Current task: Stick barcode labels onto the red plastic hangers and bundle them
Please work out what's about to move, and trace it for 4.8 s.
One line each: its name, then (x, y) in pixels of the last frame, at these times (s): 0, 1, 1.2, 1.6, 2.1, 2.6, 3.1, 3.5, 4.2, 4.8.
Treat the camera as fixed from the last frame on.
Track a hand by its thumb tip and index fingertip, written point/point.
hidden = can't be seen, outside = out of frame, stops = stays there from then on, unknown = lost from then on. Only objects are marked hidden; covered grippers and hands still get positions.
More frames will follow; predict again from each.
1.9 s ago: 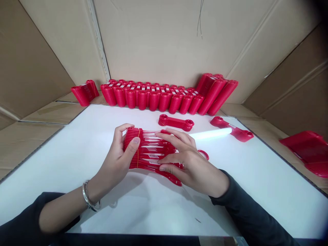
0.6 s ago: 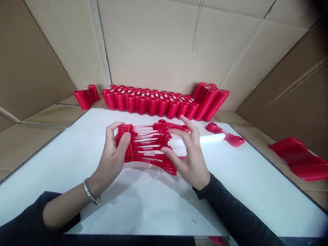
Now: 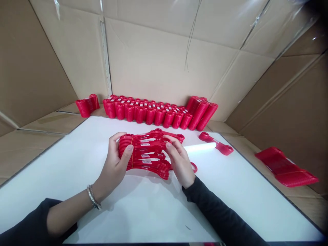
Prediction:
bundle of labelled red hangers: (145, 153) (146, 155) (146, 155) (148, 157) (149, 159) (148, 162) (147, 161) (144, 155) (144, 148) (142, 140)
left hand: (130, 145)/(126, 135) (129, 147)/(126, 137) (129, 146)/(125, 136) (133, 145)/(129, 137) (134, 151)/(131, 140) (134, 150)/(129, 139) (135, 146)/(129, 137) (132, 145)/(126, 134) (132, 139)/(127, 128) (127, 130)/(124, 121)
right hand: (168, 142)/(165, 135) (169, 142)/(164, 136) (169, 142)/(160, 139) (170, 140)/(161, 139) (171, 140)/(166, 138) (176, 139)/(164, 138) (175, 138)/(164, 140) (171, 140)/(163, 139) (171, 138)/(165, 134) (168, 131)/(164, 125)

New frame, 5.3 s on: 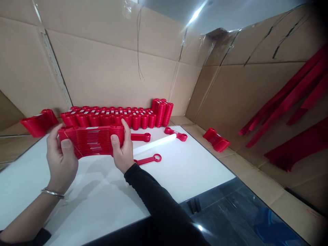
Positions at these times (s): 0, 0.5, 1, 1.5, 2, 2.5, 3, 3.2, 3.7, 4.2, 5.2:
bundle of labelled red hangers: (92, 141) (84, 144) (89, 151) (89, 152) (85, 154) (96, 145) (93, 157) (92, 156) (92, 160) (91, 160) (40, 130)
right hand: (113, 135)/(120, 120) (100, 142)/(106, 127) (107, 140)/(108, 137) (109, 140)/(107, 136) (93, 159)/(88, 150) (92, 152)/(93, 147) (87, 155)/(89, 151) (89, 153)/(89, 150) (89, 155)/(90, 157) (89, 147)/(92, 145) (116, 135)/(120, 131)

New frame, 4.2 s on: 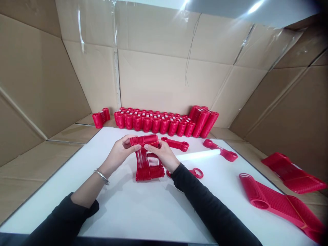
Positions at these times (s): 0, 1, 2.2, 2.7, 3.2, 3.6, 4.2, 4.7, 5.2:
bundle of labelled red hangers: (148, 158) (107, 122) (112, 118) (114, 117) (116, 118) stops
left hand: (141, 145)/(140, 138) (99, 114)/(95, 112) (114, 116)/(109, 110) (118, 115)/(116, 109) (167, 153)/(170, 150) (166, 158)/(168, 158) (163, 157)/(166, 158) (179, 176)/(180, 174) (180, 178)/(181, 177)
right hand: (145, 146)/(144, 143) (166, 139)/(167, 134) (183, 146)/(179, 144) (187, 149)/(180, 149) (182, 158)/(178, 155) (170, 159)/(166, 158) (171, 158)/(170, 159) (198, 162)/(196, 165) (190, 165)/(188, 168)

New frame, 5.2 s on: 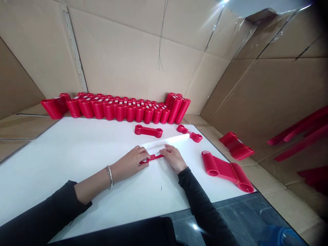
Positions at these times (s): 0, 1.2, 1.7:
right hand: (160, 150)/(159, 154) (159, 153)/(158, 156) (157, 152)/(163, 148)

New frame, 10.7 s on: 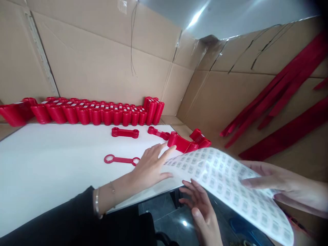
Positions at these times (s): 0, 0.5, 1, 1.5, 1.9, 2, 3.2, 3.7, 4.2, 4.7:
full sheet of barcode labels: (231, 183) (146, 179) (124, 147) (111, 139) (106, 143) (102, 144) (93, 143) (95, 142) (95, 143) (93, 145)
left hand: (168, 171)/(173, 147) (124, 143)/(130, 140) (82, 127)/(77, 113) (84, 130)/(85, 126) (88, 132)/(87, 123) (111, 132)/(114, 127) (127, 137)/(126, 136) (115, 157)/(116, 155) (120, 154)/(121, 157) (123, 153)/(122, 155)
right hand: (191, 204)/(189, 183) (188, 178)/(164, 171) (131, 131)/(123, 131) (133, 136)/(132, 133) (134, 136)/(134, 133) (131, 137)/(131, 134) (128, 138)/(128, 138) (130, 154)/(128, 154) (131, 154)/(130, 155) (133, 151)/(132, 153)

